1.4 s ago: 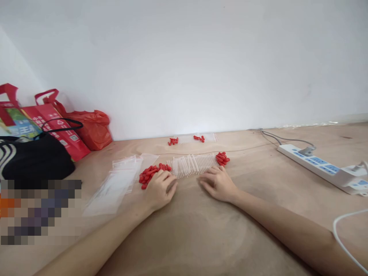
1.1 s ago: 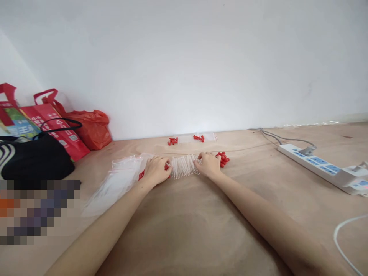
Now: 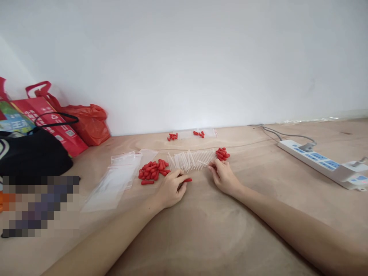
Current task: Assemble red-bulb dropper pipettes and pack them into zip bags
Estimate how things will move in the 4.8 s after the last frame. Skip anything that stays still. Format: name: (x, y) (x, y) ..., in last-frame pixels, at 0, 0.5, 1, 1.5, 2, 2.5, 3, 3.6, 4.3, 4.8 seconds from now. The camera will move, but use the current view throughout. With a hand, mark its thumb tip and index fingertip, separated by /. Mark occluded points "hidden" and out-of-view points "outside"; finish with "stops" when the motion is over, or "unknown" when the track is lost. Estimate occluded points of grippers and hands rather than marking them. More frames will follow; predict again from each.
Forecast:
clear glass pipette tube: (205, 164) (199, 172) (197, 176) (197, 180) (198, 181) (198, 181) (198, 182) (198, 183) (197, 177) (196, 177)
left hand: (186, 183)/(192, 181) (188, 177)/(190, 177) (189, 177)/(192, 179) (192, 181)/(193, 184) (192, 182)/(193, 184) (192, 182)/(193, 185) (194, 184)/(193, 186) (195, 185)/(194, 187) (188, 179)/(189, 178) (189, 177)/(190, 171)
right hand: (211, 167)/(208, 167) (206, 175)/(203, 176) (205, 177)/(201, 178) (203, 180)/(200, 180) (203, 180)/(201, 183) (203, 180)/(203, 182) (203, 181)/(203, 185) (200, 181)/(203, 188) (206, 177)/(205, 179) (204, 177)/(204, 179)

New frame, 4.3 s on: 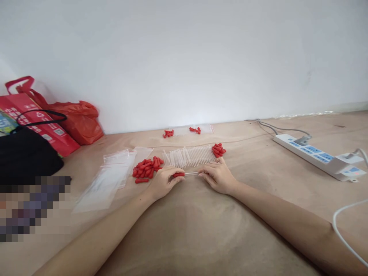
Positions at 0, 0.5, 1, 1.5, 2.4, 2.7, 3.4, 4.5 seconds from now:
red rubber bulb: (179, 175) (179, 172) (222, 138) (225, 145) stops
clear glass pipette tube: (192, 174) (191, 174) (227, 148) (228, 155) stops
red rubber bulb: hidden hidden hidden hidden (218, 149) (198, 172) (199, 173) (201, 170)
left hand: (183, 177)/(184, 175) (183, 175)/(185, 169) (181, 177)/(184, 172) (182, 178)/(184, 177) (184, 171)/(180, 173) (186, 157)/(184, 157) (189, 151)/(185, 151) (184, 175)/(184, 178)
right hand: (201, 174)/(200, 175) (199, 174)/(199, 175) (228, 150)/(228, 154) (228, 155)/(229, 155) (218, 151)/(216, 150) (204, 174)/(199, 172) (198, 175)/(198, 174) (202, 173)/(198, 172)

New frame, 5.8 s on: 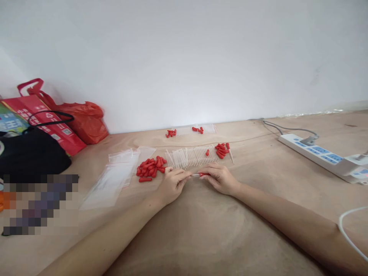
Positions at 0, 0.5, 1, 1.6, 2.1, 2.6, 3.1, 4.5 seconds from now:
red rubber bulb: (203, 175) (202, 178) (201, 180) (200, 165) (236, 134) (233, 146) hidden (229, 148)
clear glass pipette tube: (194, 176) (194, 179) (194, 180) (190, 171) (233, 150) (236, 157) hidden (235, 160)
red rubber bulb: (208, 153) (208, 153) (208, 153) (208, 153) (208, 153) (208, 153) (207, 153) (202, 171)
left hand: (189, 176)/(194, 178) (189, 179)/(193, 180) (190, 180)/(194, 181) (189, 172)/(189, 171) (191, 176)/(190, 172) (190, 177)/(190, 177) (185, 169)/(182, 171) (189, 153)/(187, 154)
right hand: (203, 176)/(197, 177) (201, 182)/(199, 182) (199, 182)/(197, 181) (196, 172)/(199, 170) (233, 139)/(231, 140) (230, 147)/(232, 144) (206, 155)/(211, 153) (203, 174)/(201, 173)

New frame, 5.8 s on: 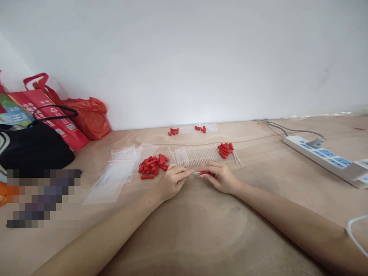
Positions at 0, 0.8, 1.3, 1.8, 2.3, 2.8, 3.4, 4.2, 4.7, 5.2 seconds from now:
red rubber bulb: (205, 173) (204, 178) (204, 178) (204, 165) (218, 137) (216, 147) stops
clear glass pipette tube: (195, 173) (195, 177) (197, 178) (193, 169) (219, 153) (214, 158) stops
red rubber bulb: hidden hidden hidden hidden hidden hidden (224, 145) (210, 141) (204, 173) (204, 175)
left hand: (189, 175)/(196, 174) (189, 178)/(198, 178) (192, 179)/(201, 179) (192, 174)/(196, 169) (191, 172)/(191, 170) (190, 173)/(190, 174) (189, 153)/(184, 153) (190, 154)/(188, 156) (187, 174)/(191, 175) (187, 176)/(194, 176)
right hand: (203, 175)/(198, 175) (202, 181)/(199, 180) (201, 182)/(198, 180) (200, 169)/(200, 163) (217, 139)/(218, 137) (217, 141)/(220, 140) (221, 146)/(226, 147) (211, 142)/(212, 144) (203, 175)/(201, 174) (202, 177)/(199, 175)

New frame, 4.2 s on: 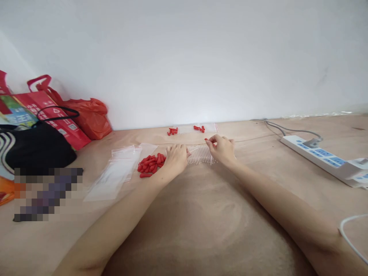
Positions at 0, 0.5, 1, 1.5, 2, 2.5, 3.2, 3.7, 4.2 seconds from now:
red rubber bulb: (208, 140) (200, 172) (200, 173) (199, 175) (204, 170) (198, 173) (198, 177) (199, 178) (200, 174)
left hand: (188, 154)/(186, 156) (184, 173)/(188, 174) (184, 175)/(191, 175) (184, 176)/(193, 176) (183, 173)/(187, 172) (185, 175)/(191, 174) (186, 178)/(195, 177) (187, 179)/(194, 179) (190, 178)/(193, 175)
right hand: (208, 142)/(209, 144) (200, 174)/(198, 173) (199, 176)/(196, 174) (199, 177)/(196, 175) (203, 171)/(200, 170) (198, 175)/(195, 173) (197, 179)/(196, 178) (196, 182)/(195, 181) (197, 180)/(196, 173)

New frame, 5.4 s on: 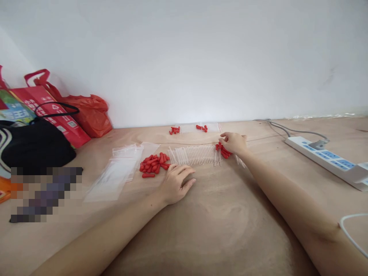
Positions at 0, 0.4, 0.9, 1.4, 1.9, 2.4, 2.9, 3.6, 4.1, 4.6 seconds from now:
red rubber bulb: hidden (228, 144) (218, 138) (207, 171) (207, 172) (205, 169) (204, 172) (204, 177) (204, 179) (204, 180)
clear glass pipette tube: hidden hidden hidden hidden hidden (193, 171) (195, 172) (197, 177) (197, 179) (196, 180)
left hand: (194, 180)/(196, 175) (193, 180)/(194, 177) (182, 171)/(184, 172) (175, 147)/(168, 149) (174, 147)/(169, 149) (185, 173)/(192, 172) (189, 173)/(193, 174) (188, 177)/(196, 178) (188, 178)/(196, 180) (191, 180)/(197, 181)
right hand: (221, 140)/(221, 138) (226, 144)/(227, 146) (221, 140)/(222, 140) (209, 174)/(206, 172) (207, 173)/(208, 173) (208, 171)/(201, 169) (206, 175)/(198, 174) (206, 180)/(199, 180) (205, 182)/(200, 181) (201, 184)/(200, 181)

